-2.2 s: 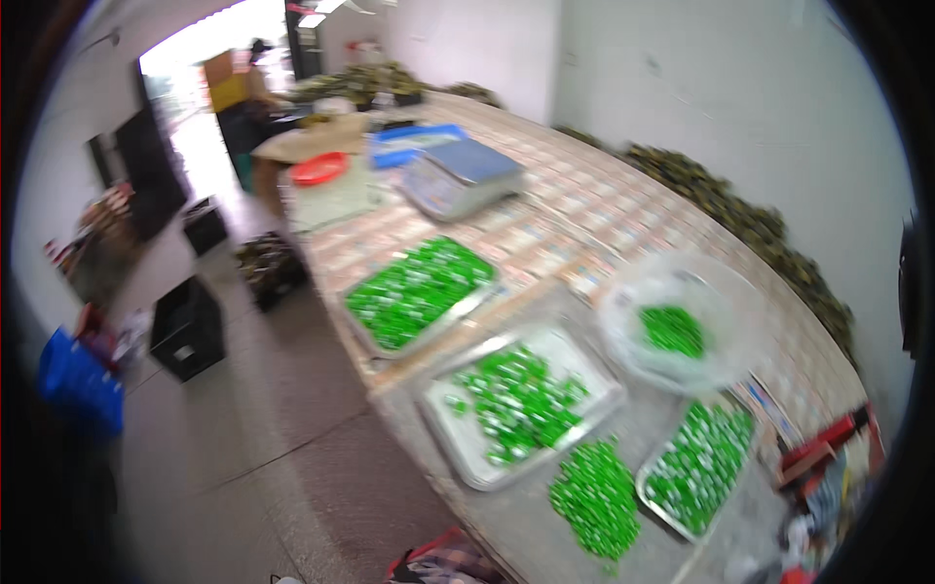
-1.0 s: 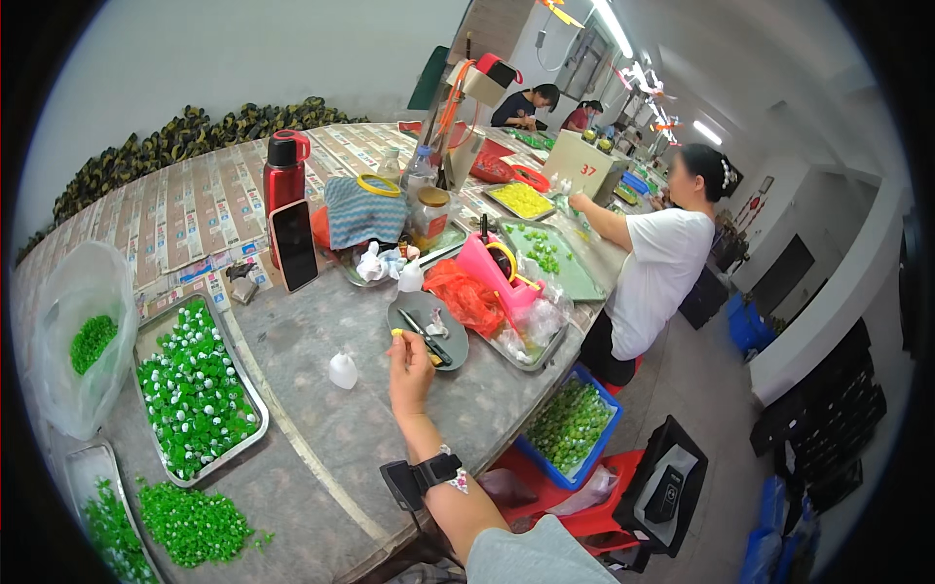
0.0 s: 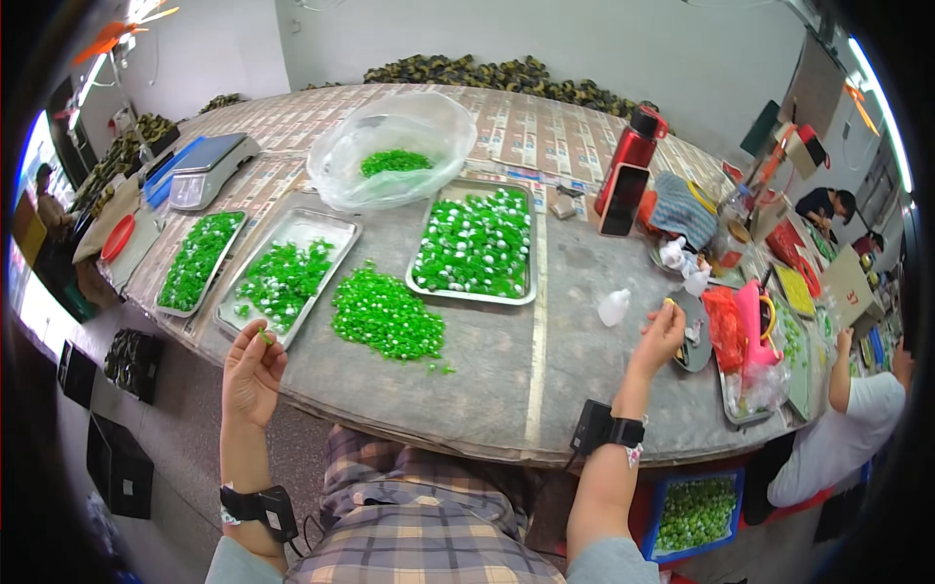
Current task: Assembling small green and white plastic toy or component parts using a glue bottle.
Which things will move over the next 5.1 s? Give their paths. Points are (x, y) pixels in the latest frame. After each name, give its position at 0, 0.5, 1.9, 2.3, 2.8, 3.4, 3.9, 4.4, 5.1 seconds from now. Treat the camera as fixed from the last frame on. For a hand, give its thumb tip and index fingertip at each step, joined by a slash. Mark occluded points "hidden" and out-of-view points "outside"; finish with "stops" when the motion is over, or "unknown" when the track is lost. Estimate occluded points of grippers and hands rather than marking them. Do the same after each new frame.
translucent white glue bottle: (614, 307) (614, 307) (617, 308) (619, 311) (578, 261) (535, 277) (519, 291) (516, 290) (526, 288)
small green plastic base piece: (264, 336) (250, 330) (316, 339) (472, 384) (469, 324) (458, 321) stops
left hand: (256, 338)/(258, 325) (244, 334)/(248, 326) (305, 335)/(310, 332) (468, 381)/(474, 384) (460, 321)/(467, 321) (450, 318)/(454, 317) stops
right hand: (669, 306)/(664, 303) (650, 302)/(645, 303) (610, 315)/(622, 309) (613, 321)/(624, 318) (576, 280)/(589, 268) (534, 289)/(553, 295) (514, 319)/(544, 301) (516, 312)/(545, 300) (533, 297)/(554, 301)

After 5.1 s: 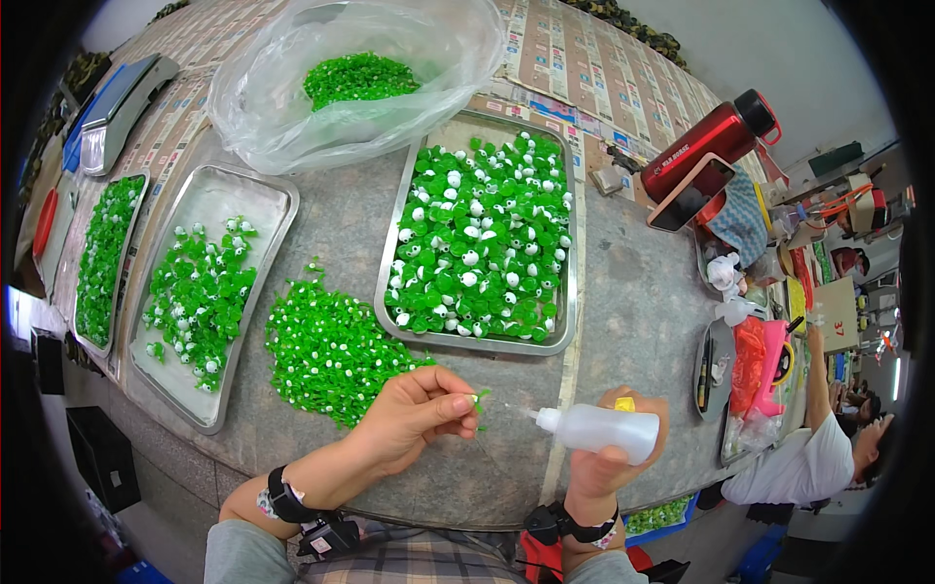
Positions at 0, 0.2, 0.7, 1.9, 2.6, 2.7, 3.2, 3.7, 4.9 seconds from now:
translucent white glue bottle: (605, 431) (599, 432) (619, 423) (662, 333) stops
white and green plastic figure piece: hidden hidden hidden (555, 308) (485, 406) (486, 403) (495, 399) (488, 406) hidden
left hand: (464, 399)/(464, 397) (463, 402)/(461, 390) (464, 402)/(463, 388) (463, 404)/(462, 392) (464, 401)/(462, 391) (461, 399)/(460, 389) (462, 397)/(465, 388) (467, 415)/(464, 404) (479, 453)/(500, 435)
right hand: (616, 460)/(622, 409) (607, 462)/(620, 411) (634, 439)/(643, 393) (564, 324)/(556, 309) (499, 410)/(491, 384) (497, 412)/(491, 385) (506, 410)/(505, 386) (501, 409)/(494, 383) (502, 442)/(502, 429)

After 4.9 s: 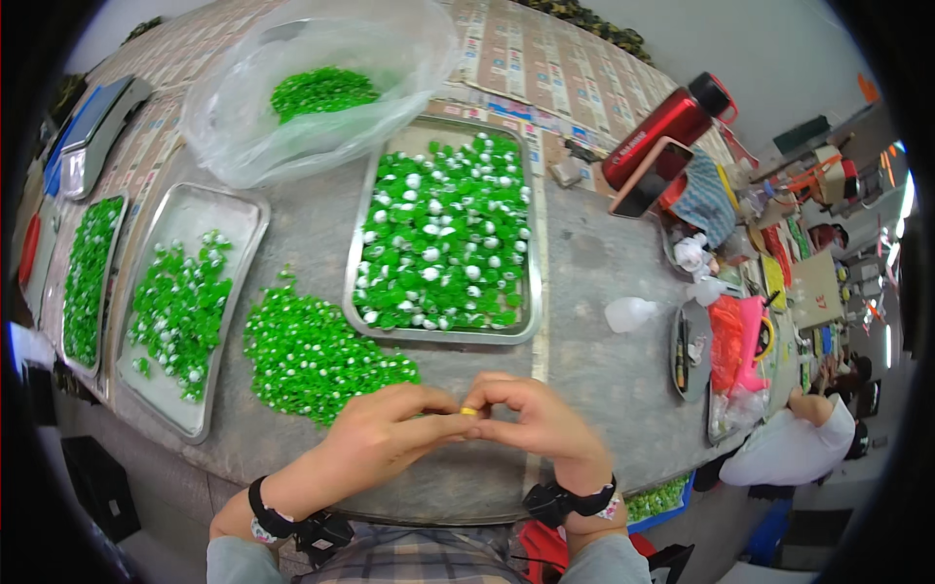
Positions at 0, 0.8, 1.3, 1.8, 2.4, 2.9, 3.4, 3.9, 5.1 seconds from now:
translucent white glue bottle: (630, 314) (640, 315) (565, 393) (537, 410) (556, 401) (536, 402) (623, 296) (611, 297) (611, 297)
white and green plastic figure piece: hidden hidden hidden hidden hidden hidden hidden (500, 312) (451, 386)
left hand: (452, 441)/(469, 420) (416, 388)/(428, 379) (414, 385)/(418, 379) (416, 385)/(420, 381) (415, 384)/(419, 380) (419, 390)/(415, 377) (413, 384)/(410, 374) (409, 381)/(408, 370) (421, 387)/(425, 378)
right hand: (474, 429)/(473, 416) (629, 319)/(637, 298) (553, 422)/(589, 365) (507, 444)/(563, 387) (541, 433)/(579, 377) (529, 436)/(565, 378) (619, 299)/(632, 280) (529, 321)/(534, 303) (463, 397)/(462, 372)

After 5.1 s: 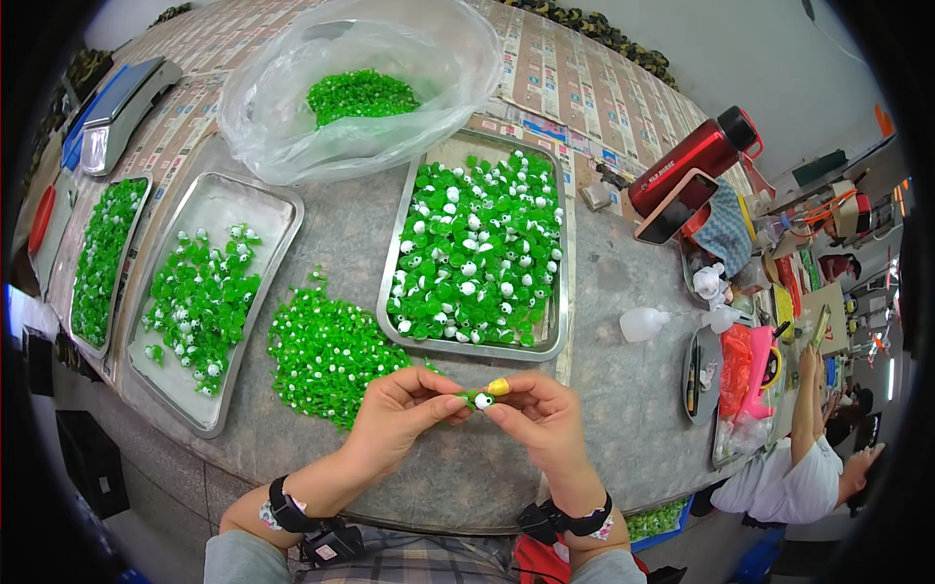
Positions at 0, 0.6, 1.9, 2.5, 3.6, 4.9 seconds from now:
translucent white glue bottle: (641, 323) (641, 323) (641, 323) (646, 322) (573, 420) (613, 405)
small green plastic base piece: hidden hidden (486, 413) (455, 394) (465, 402) (464, 397)
left hand: (453, 399)/(456, 391) (459, 418)/(456, 407) (474, 420)/(484, 405) (444, 389)/(451, 383) (453, 399)/(456, 398) (456, 403)/(452, 390)
right hand: (493, 412)/(493, 387) (489, 413)/(478, 390) (497, 423)/(501, 414) (638, 328)/(653, 320) (561, 454)/(594, 397) (612, 431)/(633, 378)

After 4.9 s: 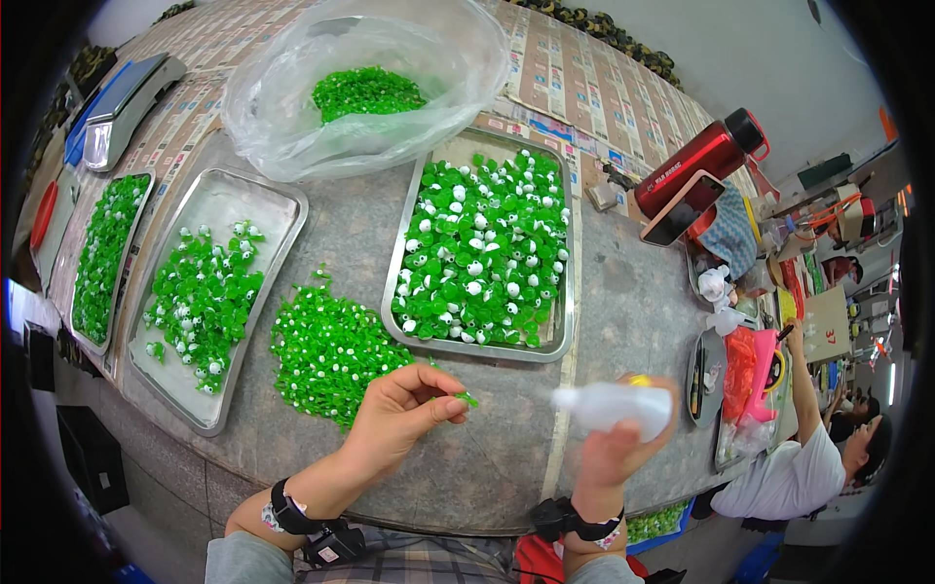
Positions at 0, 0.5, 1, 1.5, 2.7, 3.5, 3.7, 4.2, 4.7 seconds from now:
translucent white glue bottle: (618, 409) (640, 323) stops
small green plastic base piece: (466, 399) (460, 397) (461, 397) (474, 418) (467, 406) (461, 399) hidden hidden hidden
white and green plastic figure piece: hidden hidden (527, 333) (481, 396) (479, 406) (472, 396) (393, 363) (240, 329) (256, 333)
left hand: (458, 404)/(454, 391) (451, 400)/(450, 389) (453, 401)/(452, 390) (466, 419)/(469, 408) (459, 409)/(456, 401) (453, 408)/(447, 399) (373, 369)/(370, 361) (228, 339)/(223, 331) (245, 347)/(235, 337)
right hand: (616, 435)/(637, 381) (636, 326)/(651, 308) (540, 345)/(540, 334) (491, 408)/(486, 382) (491, 417)/(489, 394) (478, 404)/(466, 383) (494, 370)/(488, 355) (492, 357)/(489, 347) (472, 352)/(487, 350)

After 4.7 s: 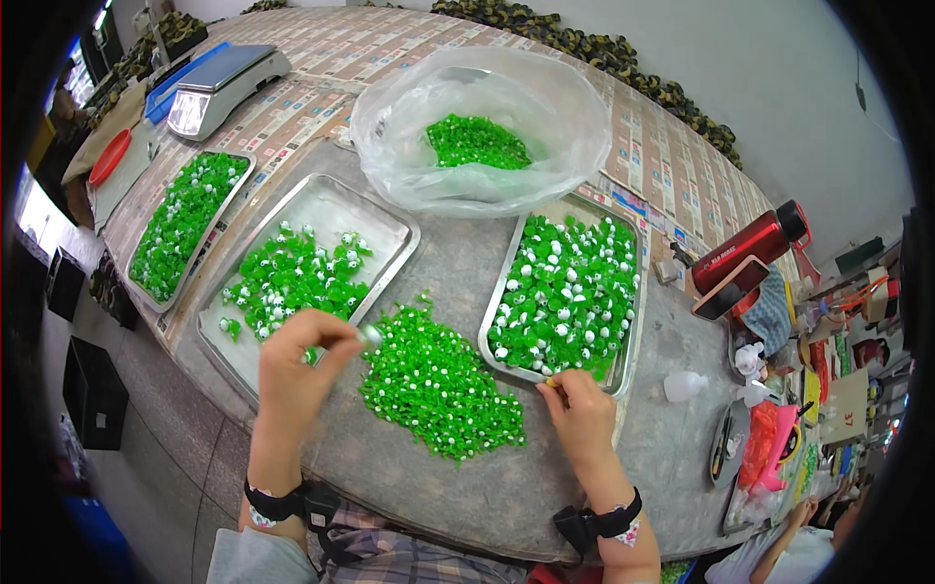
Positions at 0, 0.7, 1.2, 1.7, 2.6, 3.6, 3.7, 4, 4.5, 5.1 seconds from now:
translucent white glue bottle: (684, 385) (684, 385) (684, 385) (684, 385) (684, 385) (651, 453) (647, 460) (637, 460) stops
small green plastic base piece: hidden hidden hidden (562, 444) (545, 436) (543, 430) stops
left hand: (355, 346)/(348, 334) (494, 471)/(491, 456) (522, 474)/(517, 464) (548, 452)/(552, 441) (543, 441)/(547, 428) (535, 428)/(535, 423) stops
right hand: (546, 389)/(560, 389) (516, 447)/(515, 422) (579, 427)/(582, 409) (574, 453)/(582, 440) (715, 399)/(729, 394) (656, 473)/(667, 436) (645, 482)/(661, 444) (614, 480)/(658, 440) (627, 474)/(661, 438) (639, 472)/(658, 439)

